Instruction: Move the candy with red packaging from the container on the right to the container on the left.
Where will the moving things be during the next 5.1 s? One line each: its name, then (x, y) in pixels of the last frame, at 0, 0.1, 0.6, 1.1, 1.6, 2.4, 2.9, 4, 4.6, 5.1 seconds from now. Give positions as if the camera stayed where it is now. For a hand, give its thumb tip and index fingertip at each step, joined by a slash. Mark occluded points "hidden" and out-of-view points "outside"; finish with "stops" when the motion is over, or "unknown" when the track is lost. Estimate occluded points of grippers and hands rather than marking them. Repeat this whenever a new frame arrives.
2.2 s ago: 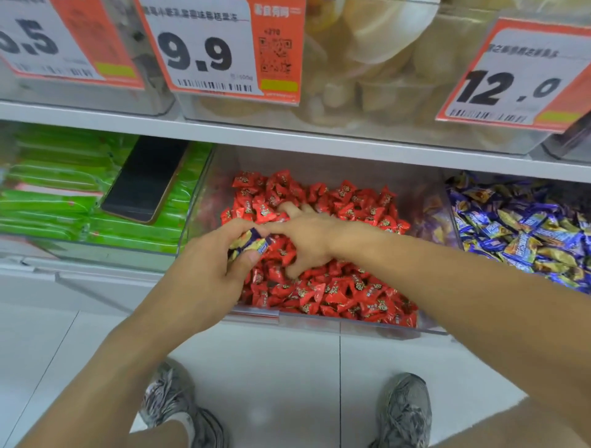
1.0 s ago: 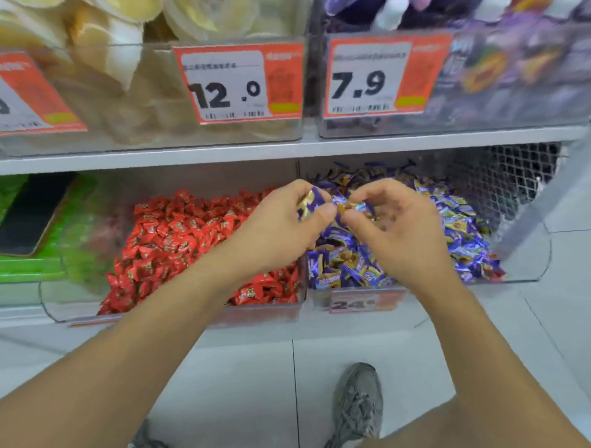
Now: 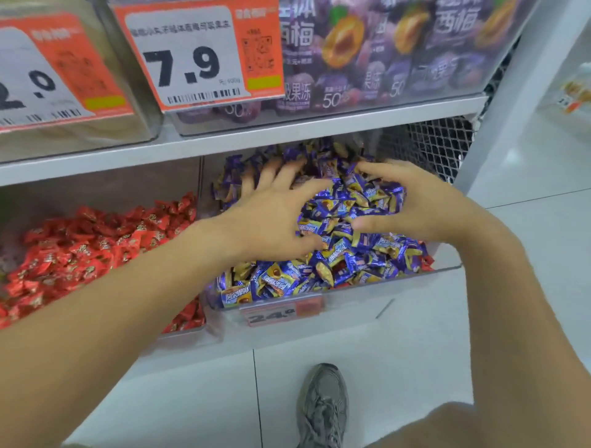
bunch of red-wrapped candies: hidden hidden hidden hidden hidden (333, 268) (336, 253) hidden hidden (355, 210)
bunch of red-wrapped candies: hidden hidden hidden (380, 232) (383, 238) (395, 218) (379, 217) (379, 220) (383, 219) hidden
left hand: (325, 237)/(333, 172) (347, 275)/(364, 211) (322, 254)/(349, 212) (305, 238)/(331, 193) (358, 277)/(356, 230) (346, 258)/(353, 240) (344, 253)/(342, 245) (359, 258)/(338, 249) (364, 268)/(362, 260) (379, 208)/(354, 220)
right hand: (352, 229)/(356, 167) (366, 259)/(373, 187) (340, 272)/(370, 207) (352, 216)/(363, 163) (354, 278)/(371, 229) (378, 228)/(394, 219) (344, 277)/(362, 258) (361, 228)/(403, 225) (371, 235)/(392, 221) (397, 208)/(380, 226)

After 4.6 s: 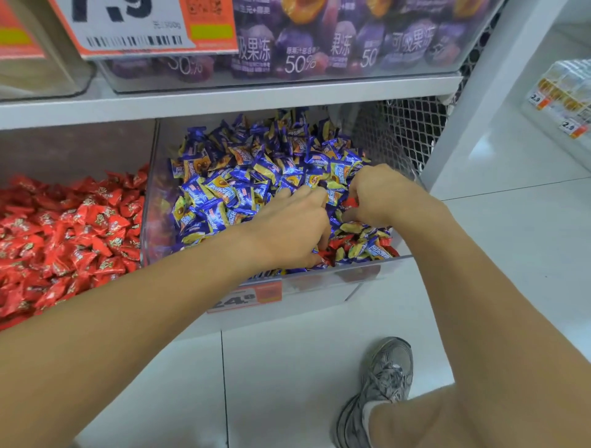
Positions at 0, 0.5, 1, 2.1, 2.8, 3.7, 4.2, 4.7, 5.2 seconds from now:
bunch of red-wrapped candies: hidden (319, 191) (343, 237) hidden hidden hidden hidden hidden hidden
handful of blue-wrapped candies: hidden hidden hidden hidden (264, 234) (305, 166) hidden hidden hidden
handful of blue-wrapped candies: hidden hidden hidden hidden hidden hidden (324, 238) (320, 234) (320, 210)
left hand: (328, 253)/(327, 244) (345, 190)/(319, 202) (349, 243)/(334, 236) (5, 270)/(29, 206) (251, 270)/(258, 215) (278, 175)/(280, 159) (314, 261)/(307, 219) (295, 258)/(308, 217) (308, 236)/(305, 196)
right hand: (339, 219)/(360, 206) (364, 192)/(345, 209) (372, 203)/(351, 198) (38, 238)/(13, 186) (247, 275)/(244, 200) (320, 174)/(329, 155) (326, 220)/(334, 192) (306, 271)/(338, 213) (323, 249)/(344, 194)

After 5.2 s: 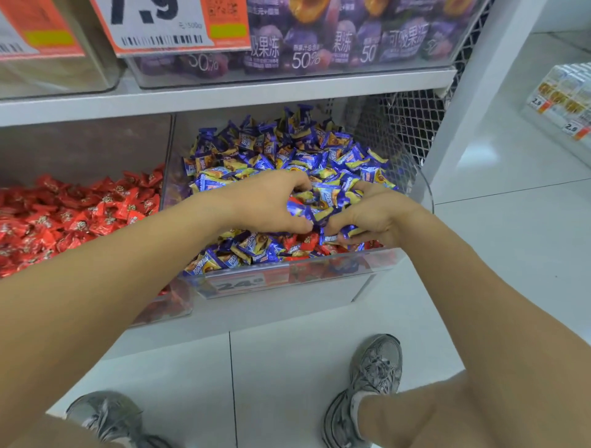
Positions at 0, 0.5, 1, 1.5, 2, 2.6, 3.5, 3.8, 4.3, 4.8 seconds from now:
handful of blue-wrapped candies: (325, 201) (276, 165) hidden hidden hidden hidden hidden hidden hidden hidden
bunch of red-wrapped candies: hidden (234, 180) (236, 228) (228, 213) (219, 198) (293, 205) (270, 199) (266, 203) (259, 208) (263, 208)
bunch of red-wrapped candies: hidden hidden (292, 194) (305, 180) (324, 181) (358, 163) hidden hidden hidden hidden
left hand: (314, 225)/(311, 188) (261, 206)/(257, 165) (255, 205)/(246, 184) (244, 240)/(240, 204) (234, 203)/(235, 199) (300, 210)/(296, 194) (287, 217)/(278, 209) (313, 230)/(302, 227) (268, 202)/(254, 202) (284, 199)/(266, 218)
right hand: (329, 238)/(348, 188) (275, 181)/(311, 158) (328, 191)/(322, 146) (287, 204)/(299, 167) (307, 191)/(320, 177) (337, 166)/(357, 148) (302, 188)/(319, 183) (312, 217)/(312, 209) (290, 250)/(296, 212) (293, 237)/(298, 229)

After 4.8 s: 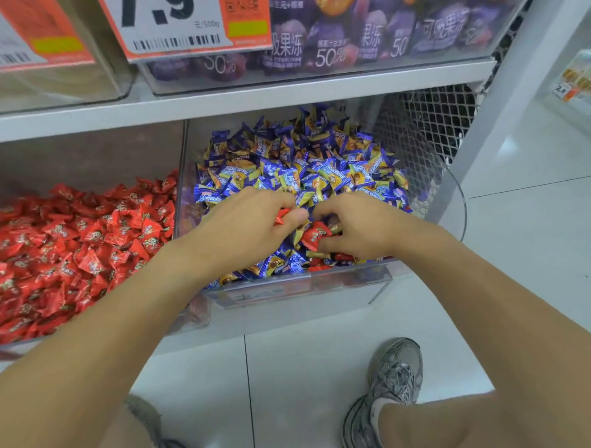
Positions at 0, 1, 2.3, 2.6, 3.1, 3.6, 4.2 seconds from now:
bunch of red-wrapped candies: (283, 216) (308, 216) (334, 201) (295, 208) (271, 203) (94, 219) hidden
bunch of red-wrapped candies: hidden hidden (399, 191) (361, 216) (360, 207) (132, 195) hidden
left hand: (305, 207)/(285, 226) (326, 226)/(310, 225) (354, 215)/(332, 207) (312, 213)/(288, 213) (292, 202)/(266, 209) (120, 225)/(104, 217) (216, 221)/(231, 213)
right hand: (313, 245)/(318, 237) (375, 232)/(385, 206) (380, 190)/(375, 193) (325, 229)/(348, 232) (344, 211)/(357, 223) (119, 202)/(138, 186) (263, 224)/(261, 212)

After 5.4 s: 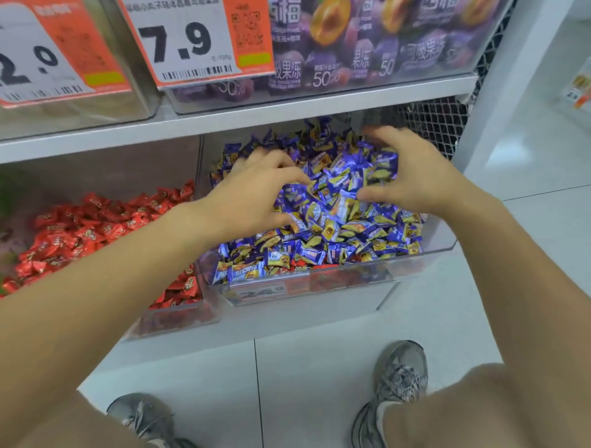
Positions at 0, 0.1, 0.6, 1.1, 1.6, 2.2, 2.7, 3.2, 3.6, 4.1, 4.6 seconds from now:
handful of mixed blue and red candies: hidden hidden (305, 254) (302, 246) (315, 215) (313, 183) hidden hidden hidden hidden hidden
bunch of red-wrapped candies: hidden hidden hidden hidden hidden hidden (340, 224) (317, 193) (307, 200) (328, 206) (338, 224)
bunch of red-wrapped candies: hidden hidden hidden hidden hidden hidden (383, 231) (384, 225) (372, 213) (356, 187) (398, 186)
left hand: (296, 221)/(308, 185) (296, 233)/(300, 210) (299, 265)/(294, 245) (296, 275)/(295, 233) (293, 232)/(284, 224) (287, 190)/(296, 168) (350, 239)/(340, 215) (318, 201)/(323, 185) (302, 209)/(314, 199) (342, 203)/(339, 217) (353, 246)/(337, 236)
right hand: (353, 199)/(363, 133) (361, 208)/(359, 144) (298, 243)/(339, 253) (294, 274)/(321, 238) (300, 214)/(307, 209) (321, 165)/(325, 163) (368, 208)/(371, 175) (390, 226)/(386, 211) (365, 221)/(377, 203) (345, 202)/(345, 172) (362, 195)/(374, 199)

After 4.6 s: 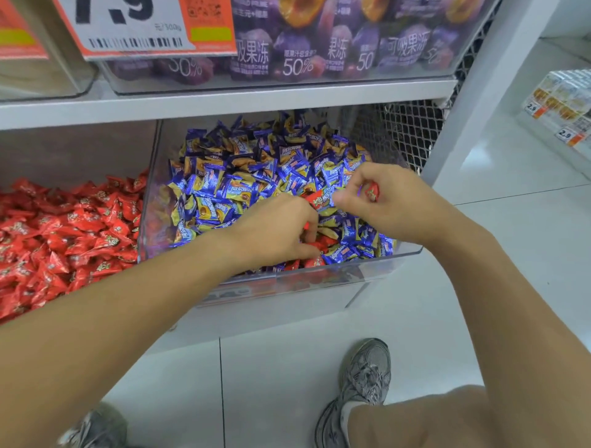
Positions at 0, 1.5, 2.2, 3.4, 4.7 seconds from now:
bunch of red-wrapped candies: (307, 227) (252, 221) (243, 244) (260, 260) (92, 207)
bunch of red-wrapped candies: (371, 191) (326, 241) (297, 256) (308, 255) (209, 200)
left hand: (322, 251)/(307, 239) (273, 235)/(266, 231) (268, 253)/(258, 251) (268, 258)/(273, 257) (106, 181)/(111, 201)
right hand: (334, 198)/(347, 202) (297, 265)/(299, 253) (286, 271)/(275, 266) (299, 269)/(274, 263) (198, 198)/(199, 172)

